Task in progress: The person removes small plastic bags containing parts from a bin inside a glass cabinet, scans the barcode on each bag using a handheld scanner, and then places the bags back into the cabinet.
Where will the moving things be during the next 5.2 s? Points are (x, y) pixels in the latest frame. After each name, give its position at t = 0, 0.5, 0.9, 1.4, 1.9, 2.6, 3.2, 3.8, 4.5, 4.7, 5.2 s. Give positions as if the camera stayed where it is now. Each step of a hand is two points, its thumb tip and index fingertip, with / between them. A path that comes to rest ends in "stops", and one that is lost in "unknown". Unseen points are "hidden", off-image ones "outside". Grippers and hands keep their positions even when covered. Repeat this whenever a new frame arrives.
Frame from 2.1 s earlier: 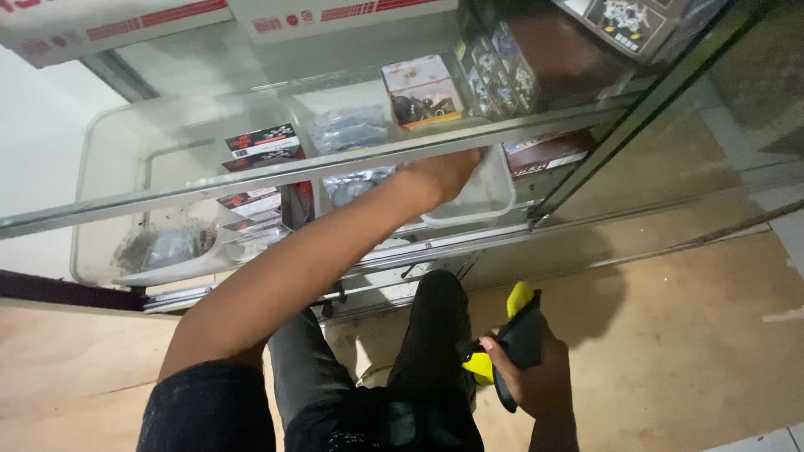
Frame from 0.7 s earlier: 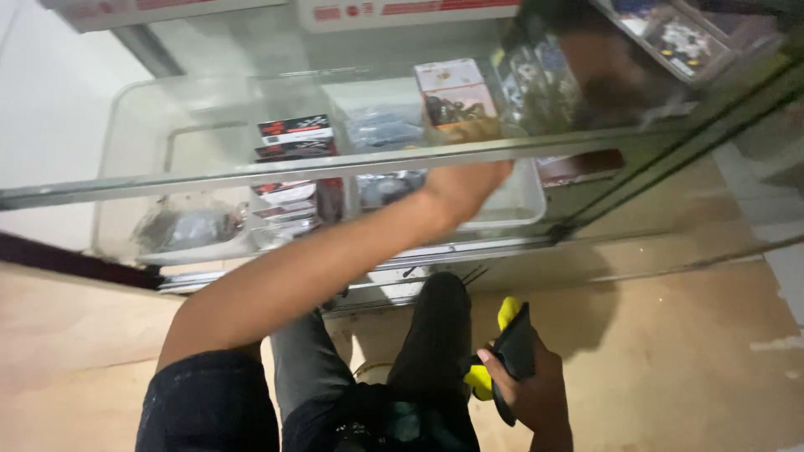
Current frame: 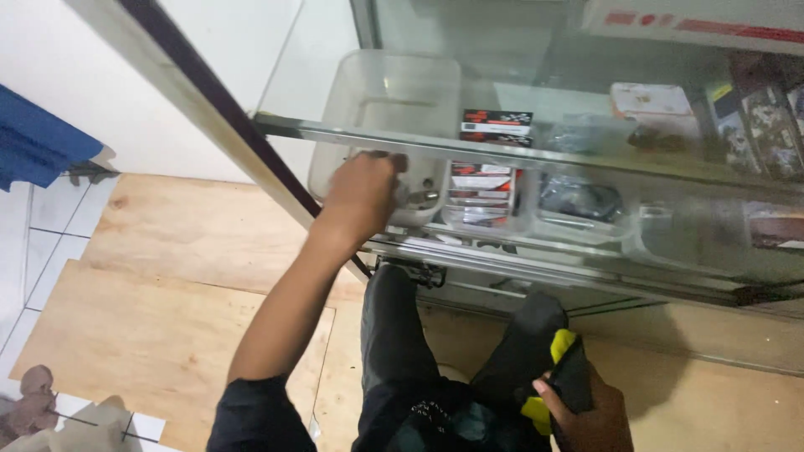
yellow and dark grey cloth: (563, 377) (541, 366) (525, 352) (522, 304) (513, 316) (498, 306) (500, 301) (496, 302) (474, 321) (484, 312) (477, 325)
small clear parts bag with barcode label: hidden hidden hidden (472, 286) (483, 277) (476, 279) (473, 286) (467, 289) (470, 271) (474, 263) (465, 267)
left hand: (391, 190)/(402, 169) (395, 176)/(399, 172) (369, 188)/(374, 176) (464, 281)/(461, 269) (462, 270)/(488, 255) (456, 270)/(491, 262) (433, 260)/(491, 262) (428, 260)/(482, 261) (431, 258)/(478, 252) (442, 262)/(478, 252) (447, 264)/(463, 245)
right hand: (542, 391)/(554, 376) (517, 383)/(533, 356) (506, 371)/(517, 345) (488, 318)/(512, 295) (492, 329)/(501, 328) (490, 336)/(486, 291) (491, 331)/(501, 282) (489, 331)/(493, 289) (482, 346)/(468, 307) (485, 343)/(478, 296) (482, 356)/(464, 325)

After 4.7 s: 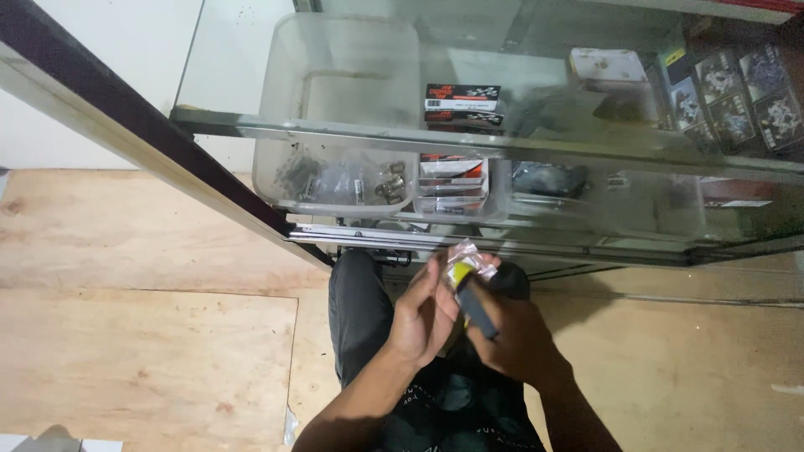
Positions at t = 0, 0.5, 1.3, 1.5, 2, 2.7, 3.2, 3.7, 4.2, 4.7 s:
yellow and dark grey cloth: (474, 301) (469, 317) (527, 298) (481, 318) (496, 314) (523, 300) (486, 331) (483, 313) (463, 305) (476, 312)
small clear parts bag with barcode label: (467, 260) (457, 264) (474, 277) (477, 270) (476, 281) (468, 280) (478, 274) (469, 273) (474, 271) (447, 287)
left hand: (434, 262)/(470, 246) (438, 262)/(452, 240) (452, 264)/(472, 254) (457, 265)/(475, 256) (467, 275)/(480, 265) (450, 270)/(480, 261) (453, 259)/(494, 255) (447, 257)/(493, 251) (435, 252)/(490, 252) (393, 250)/(493, 260)
right hand: (477, 334)/(466, 286) (477, 349)/(455, 318) (532, 294)/(542, 302) (485, 329)/(481, 305) (499, 322)/(491, 306) (526, 322)/(528, 318) (492, 350)/(495, 348) (479, 334)/(471, 322) (462, 338)/(454, 281) (475, 341)/(463, 311)

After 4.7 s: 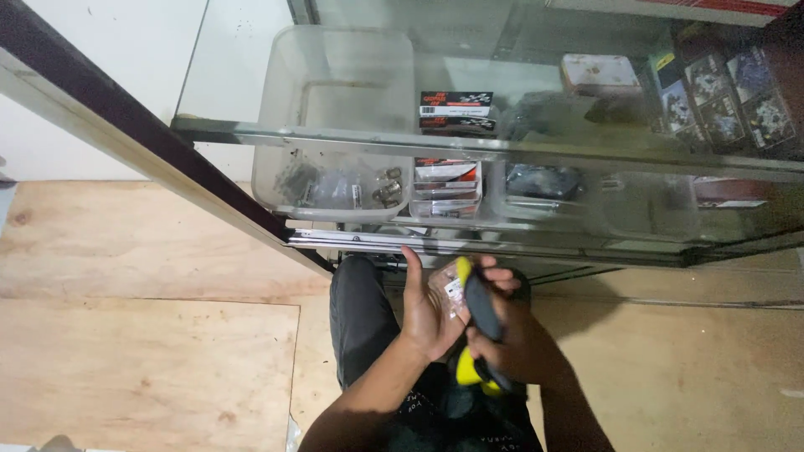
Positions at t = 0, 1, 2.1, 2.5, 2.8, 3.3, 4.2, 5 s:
yellow and dark grey cloth: (477, 314) (503, 286) (504, 307) (467, 349) (476, 299) (463, 307) (493, 296) (484, 328)
small clear parts bag with barcode label: (448, 288) (463, 282) (465, 277) (460, 278) (459, 280) (478, 275) (464, 283) (462, 285)
left hand: (395, 251)/(493, 261) (444, 264)/(480, 249) (440, 255)/(489, 251) (420, 241)/(485, 251) (445, 257)/(488, 249) (443, 253)/(499, 256) (439, 254)/(485, 249) (432, 245)/(499, 248)
right hand: (476, 342)/(465, 313) (494, 320)/(502, 273) (501, 339)/(503, 324) (474, 378)/(475, 371) (472, 326)/(476, 288) (458, 337)/(457, 288) (484, 329)/(488, 290) (488, 357)/(484, 350)

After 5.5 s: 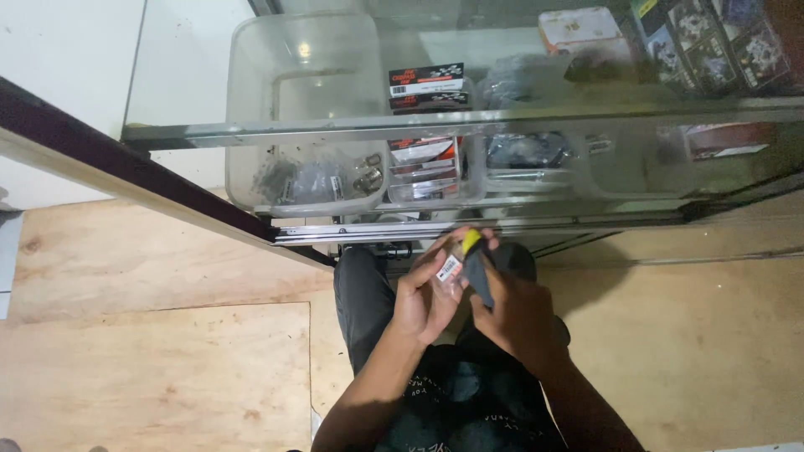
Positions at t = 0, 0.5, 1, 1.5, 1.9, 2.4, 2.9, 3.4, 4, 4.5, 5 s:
yellow and dark grey cloth: (476, 267) (500, 281) (525, 274) (502, 289) (457, 285) (480, 282) (492, 256) (498, 254) (496, 266) (493, 278) (484, 312)
small clear parts bag with barcode label: (448, 270) (456, 270) (479, 253) (441, 257) (449, 254) (449, 265) (457, 271) (460, 270) (456, 264) (454, 258) (453, 258)
left hand: (445, 248)/(472, 219) (411, 237)/(459, 240) (433, 248)/(461, 244) (422, 254)/(455, 227) (427, 253)/(459, 238) (429, 252)/(455, 247) (431, 263)/(468, 248) (430, 263)/(467, 247) (425, 257)/(461, 244) (425, 246)/(464, 237) (423, 242)/(477, 235)
right hand: (479, 298)/(480, 264) (493, 309)/(502, 293) (492, 273)/(506, 270) (475, 291)/(483, 288) (460, 298)/(452, 267) (477, 319)/(477, 280) (485, 288)/(492, 249) (487, 288)/(502, 243) (482, 298)/(496, 255) (490, 311)/(495, 301) (489, 332)/(480, 302)

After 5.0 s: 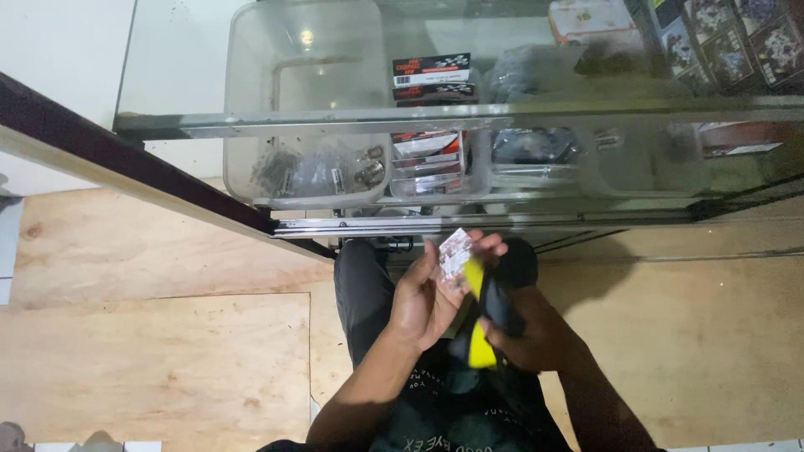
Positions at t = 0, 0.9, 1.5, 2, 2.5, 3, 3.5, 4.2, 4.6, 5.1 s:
yellow and dark grey cloth: (486, 310) (459, 301) (468, 300) (479, 284) (477, 326) (478, 311) (485, 266) (494, 283) (490, 293) (485, 275)
small clear parts bag with barcode label: (455, 256) (469, 259) (471, 257) (460, 244) (471, 247) (476, 254) (455, 249) (464, 247) (467, 248) (461, 259)
left hand: (424, 240)/(479, 233) (416, 235)/(489, 240) (449, 246)/(480, 234) (456, 245)/(478, 218) (454, 242)/(484, 217) (459, 245)/(493, 227) (442, 247)/(470, 222) (450, 241)/(481, 221) (450, 240)/(492, 226) (432, 230)/(491, 220)
right hand: (490, 330)/(482, 300) (463, 329)/(448, 309) (479, 329)/(456, 284) (476, 323)/(470, 274) (485, 366)/(475, 350) (489, 343)/(481, 331) (474, 302)/(481, 259) (497, 321)/(491, 272) (496, 322)/(489, 307) (479, 306)/(470, 261)

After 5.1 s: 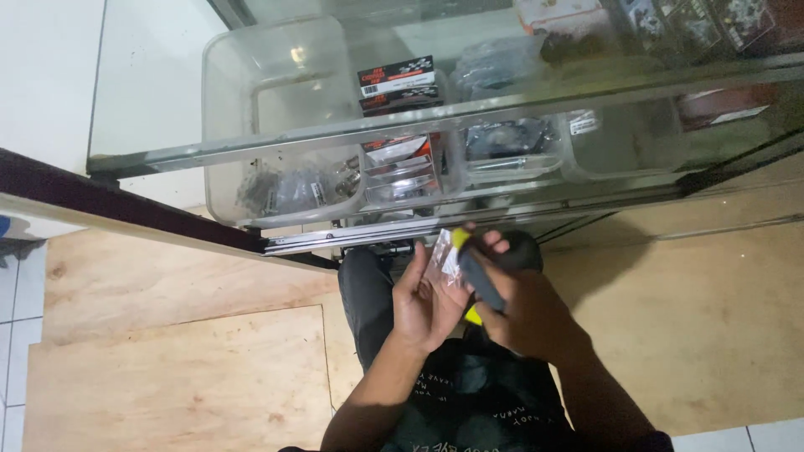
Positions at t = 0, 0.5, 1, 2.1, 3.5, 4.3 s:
yellow and dark grey cloth: (476, 274) (466, 276) (477, 316) (469, 325) (467, 300) (453, 314)
small clear parts bag with barcode label: (446, 261) (444, 275) (447, 263) (435, 264) (430, 276) (441, 272)
left hand: (414, 235)/(474, 219) (411, 234)/(479, 235) (402, 232)/(465, 236) (405, 237)/(450, 220) (392, 236)/(451, 222) (399, 231)/(467, 219)
right hand: (472, 306)/(461, 261) (464, 306)/(447, 259) (495, 335)/(476, 321) (485, 371)/(462, 306) (477, 345)/(460, 285) (480, 356)/(443, 303)

